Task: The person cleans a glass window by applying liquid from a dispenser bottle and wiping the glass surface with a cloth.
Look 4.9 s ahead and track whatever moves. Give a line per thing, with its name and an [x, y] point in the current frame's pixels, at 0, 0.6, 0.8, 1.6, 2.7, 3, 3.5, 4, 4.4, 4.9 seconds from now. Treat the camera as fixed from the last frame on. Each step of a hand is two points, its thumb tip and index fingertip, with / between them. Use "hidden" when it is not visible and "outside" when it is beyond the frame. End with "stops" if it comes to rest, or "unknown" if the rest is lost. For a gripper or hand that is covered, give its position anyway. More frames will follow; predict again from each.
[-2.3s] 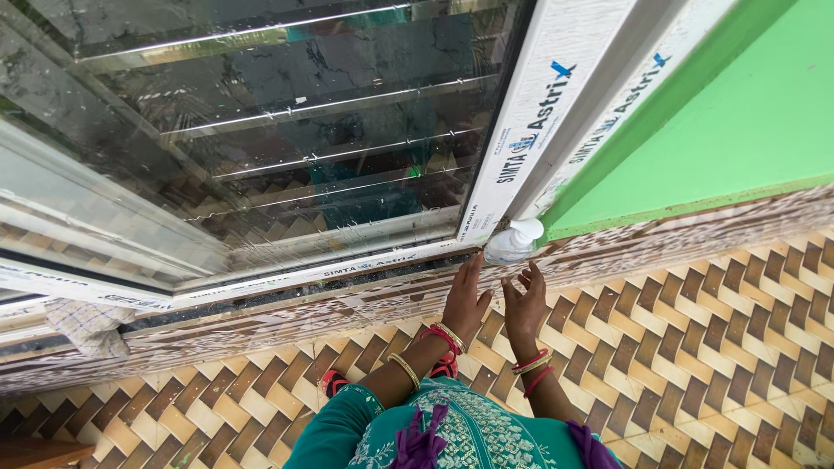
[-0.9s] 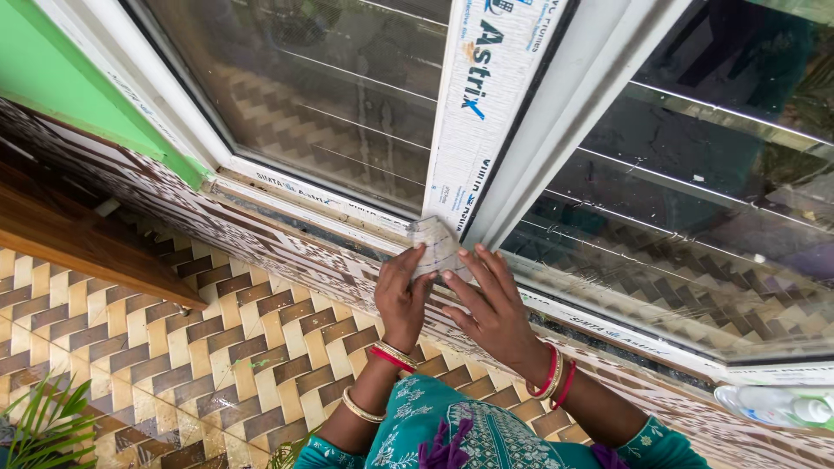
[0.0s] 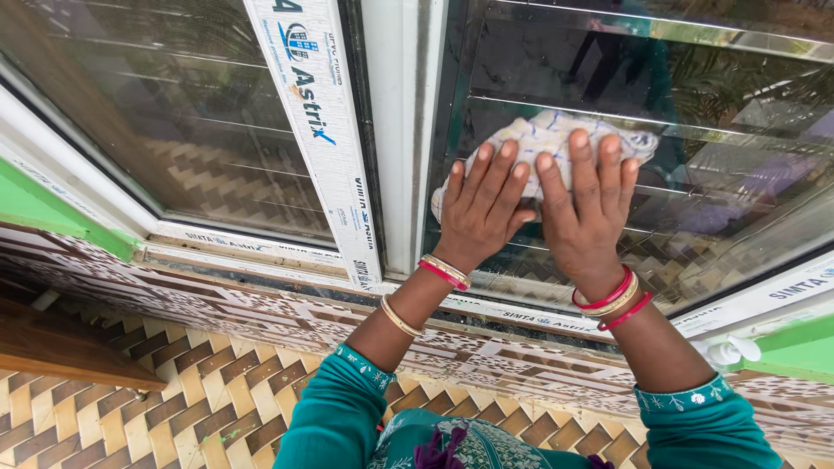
white checked cloth: [541, 154] [518, 158] [522, 115] [487, 56] [568, 20] [548, 57] [586, 101] [629, 148] [766, 55] [805, 30]
left hand: [530, 206]/[522, 165] [526, 225]/[488, 175] [525, 195]/[480, 135] [507, 187]/[445, 107] [543, 187]/[501, 70] [541, 198]/[490, 90] [576, 234]/[553, 130] [604, 266]/[605, 164] [688, 219]/[701, 89] [727, 191]/[744, 46]
right hand: [554, 184]/[544, 155] [525, 189]/[506, 155] [530, 153]/[509, 110] [499, 97]/[474, 42] [565, 77]/[575, 6] [549, 96]/[538, 41] [584, 141]/[589, 93] [622, 170]/[660, 128] [733, 111]/[816, 37] [771, 89]/outside

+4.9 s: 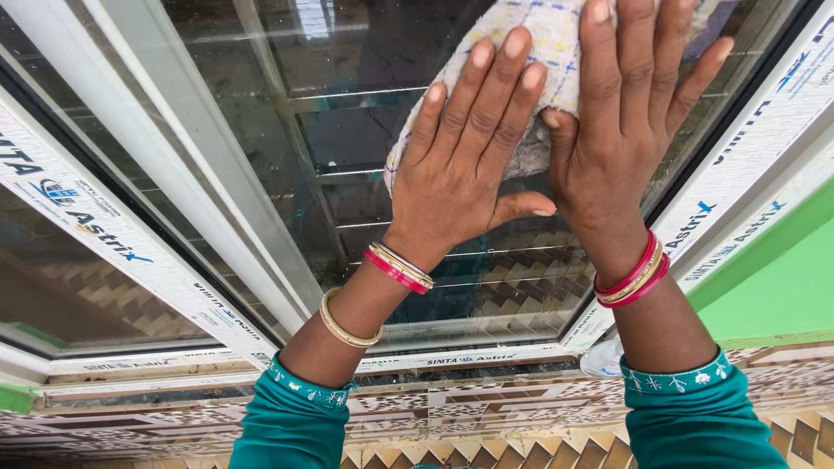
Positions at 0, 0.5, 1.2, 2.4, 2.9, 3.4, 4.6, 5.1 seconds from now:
white checked cloth: [547, 65] [552, 55] [598, 59] [369, 71] [237, 131] [235, 104] [357, 117] [211, 116]
left hand: [553, 206]/[522, 80] [555, 182]/[517, 57] [593, 202]/[569, 69] [429, 204]/[351, 104] [328, 241]/[240, 185] [345, 220]/[248, 158] [400, 235]/[336, 174] [341, 238]/[231, 174]
right hand: [552, 113]/[593, 18] [558, 73]/outside [591, 89]/[657, 11] [399, 92]/[413, 10] [269, 154]/[220, 111] [285, 122]/[220, 74] [388, 164]/[369, 113] [255, 132]/[182, 81]

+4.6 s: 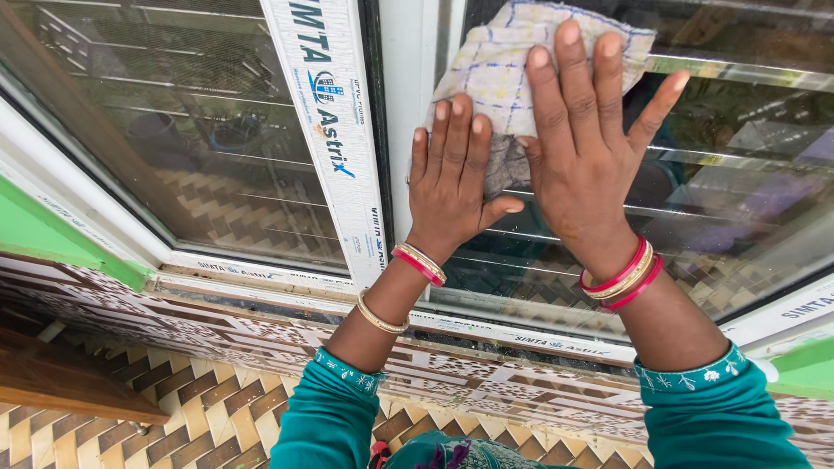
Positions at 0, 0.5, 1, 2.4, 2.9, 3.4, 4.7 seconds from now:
white checked cloth: [519, 78] [419, 37] [756, 14] [808, 195] [830, 115] [765, 52] [626, 51]
left hand: [512, 207]/[471, 131] [485, 188]/[400, 101] [717, 217]/[699, 61] [731, 314]/[785, 219] [736, 263]/[769, 150] [683, 219]/[702, 102] [596, 196]/[562, 99]
right hand: [534, 132]/[543, 75] [450, 63]/outside [786, 37]/outside [814, 225]/outside [816, 162]/outside [761, 110]/outside [629, 100]/[686, 18]

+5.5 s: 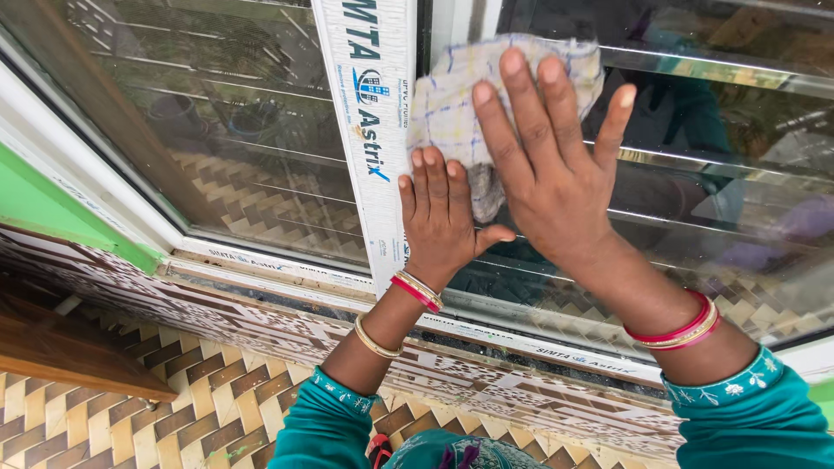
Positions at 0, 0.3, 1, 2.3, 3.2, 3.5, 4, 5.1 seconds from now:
white checked cloth: [480, 111] [458, 228] [482, 233] [571, 176] [596, 245] [599, 237] [637, 242] [690, 242]
left hand: [510, 234]/[447, 165] [490, 290]/[441, 250] [495, 293]/[459, 252] [545, 266]/[526, 209] [564, 308]/[565, 264] [574, 305]/[571, 257] [594, 308]/[606, 260] [641, 318]/[665, 262]
right hand: [515, 144]/[491, 96] [464, 256]/[452, 220] [491, 251]/[479, 224] [592, 199]/[592, 167] [612, 260]/[623, 240] [618, 244]/[622, 224] [647, 257]/[679, 236] [698, 263]/[744, 231]

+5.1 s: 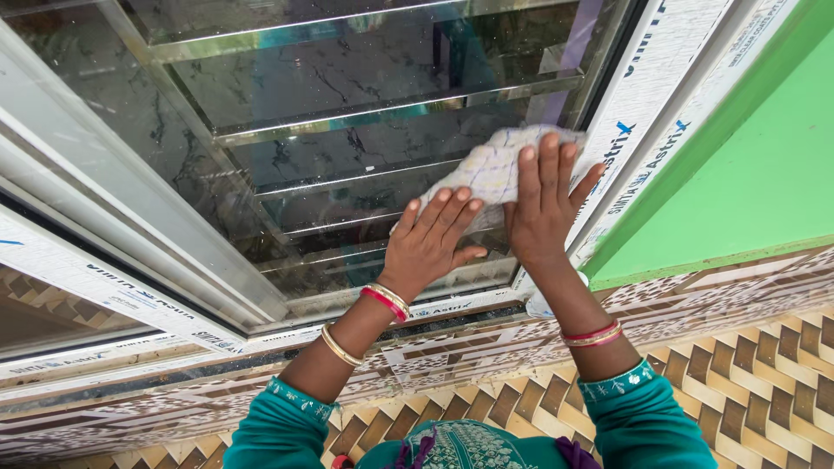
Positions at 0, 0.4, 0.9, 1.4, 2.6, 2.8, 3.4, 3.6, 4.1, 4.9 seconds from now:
white checked cloth: [498, 169] [526, 84] [489, 239] [492, 171] [434, 242] [421, 146] [438, 252] [438, 207] [424, 251] [391, 254]
left hand: [491, 252]/[481, 197] [519, 201]/[506, 121] [469, 292]/[473, 256] [477, 244]/[472, 201] [426, 287]/[422, 260] [418, 233]/[390, 184] [432, 291]/[423, 265] [440, 269]/[411, 233] [431, 288]/[404, 264] [413, 292]/[378, 273]
right hand: [516, 184]/[530, 145] [546, 106]/[592, 49] [501, 251]/[516, 227] [509, 188]/[533, 155] [448, 250]/[448, 230] [443, 171]/[450, 134] [455, 255]/[454, 240] [459, 217]/[457, 194] [425, 271]/[436, 236] [405, 257]/[394, 239]

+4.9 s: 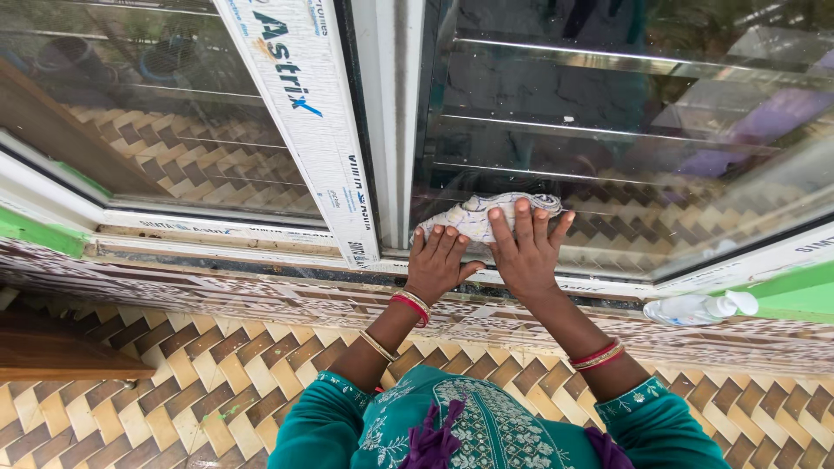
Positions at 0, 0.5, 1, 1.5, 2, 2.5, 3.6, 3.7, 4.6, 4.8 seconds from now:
white checked cloth: [482, 218] [483, 59] [470, 92] [453, 185] [476, 113] [447, 232] [437, 86] [435, 102] [445, 188] [446, 233]
left hand: [487, 262]/[466, 232] [498, 181]/[449, 105] [498, 209]/[436, 138] [473, 259]/[431, 209] [480, 227]/[430, 163] [460, 284]/[430, 246] [479, 200]/[412, 123] [464, 217]/[404, 150] [458, 253]/[417, 208] [455, 284]/[425, 242]
right hand: [493, 224]/[496, 202] [507, 94]/[525, 28] [510, 112]/[483, 68] [477, 202]/[456, 177] [505, 150]/[486, 113] [469, 245]/[451, 227] [495, 99]/[460, 42] [475, 139]/[440, 93] [469, 202]/[451, 183] [467, 244]/[451, 226]

